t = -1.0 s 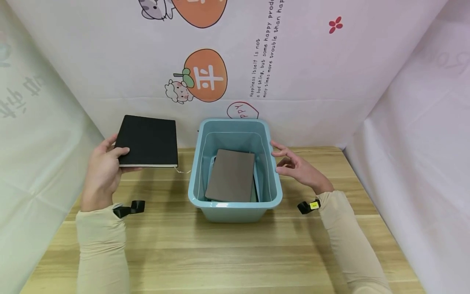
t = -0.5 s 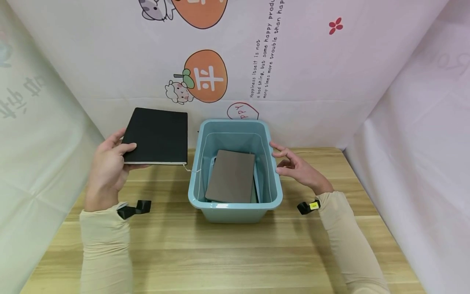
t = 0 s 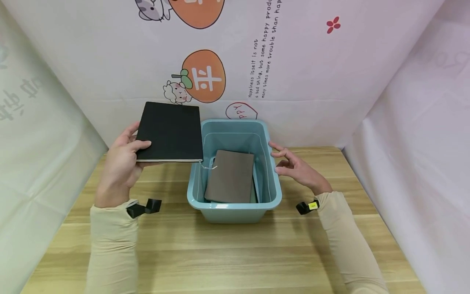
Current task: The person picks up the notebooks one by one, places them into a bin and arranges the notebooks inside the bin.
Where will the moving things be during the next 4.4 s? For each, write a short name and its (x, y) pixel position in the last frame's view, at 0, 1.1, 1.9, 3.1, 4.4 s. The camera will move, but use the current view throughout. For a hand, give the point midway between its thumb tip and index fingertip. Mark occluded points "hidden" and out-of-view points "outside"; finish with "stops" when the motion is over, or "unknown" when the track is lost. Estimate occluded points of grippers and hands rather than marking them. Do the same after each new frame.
black hardcover notebook: (170, 132) (199, 126) (215, 124) (233, 133) (237, 155)
left hand: (149, 128) (178, 119) (196, 115) (219, 124) (228, 136)

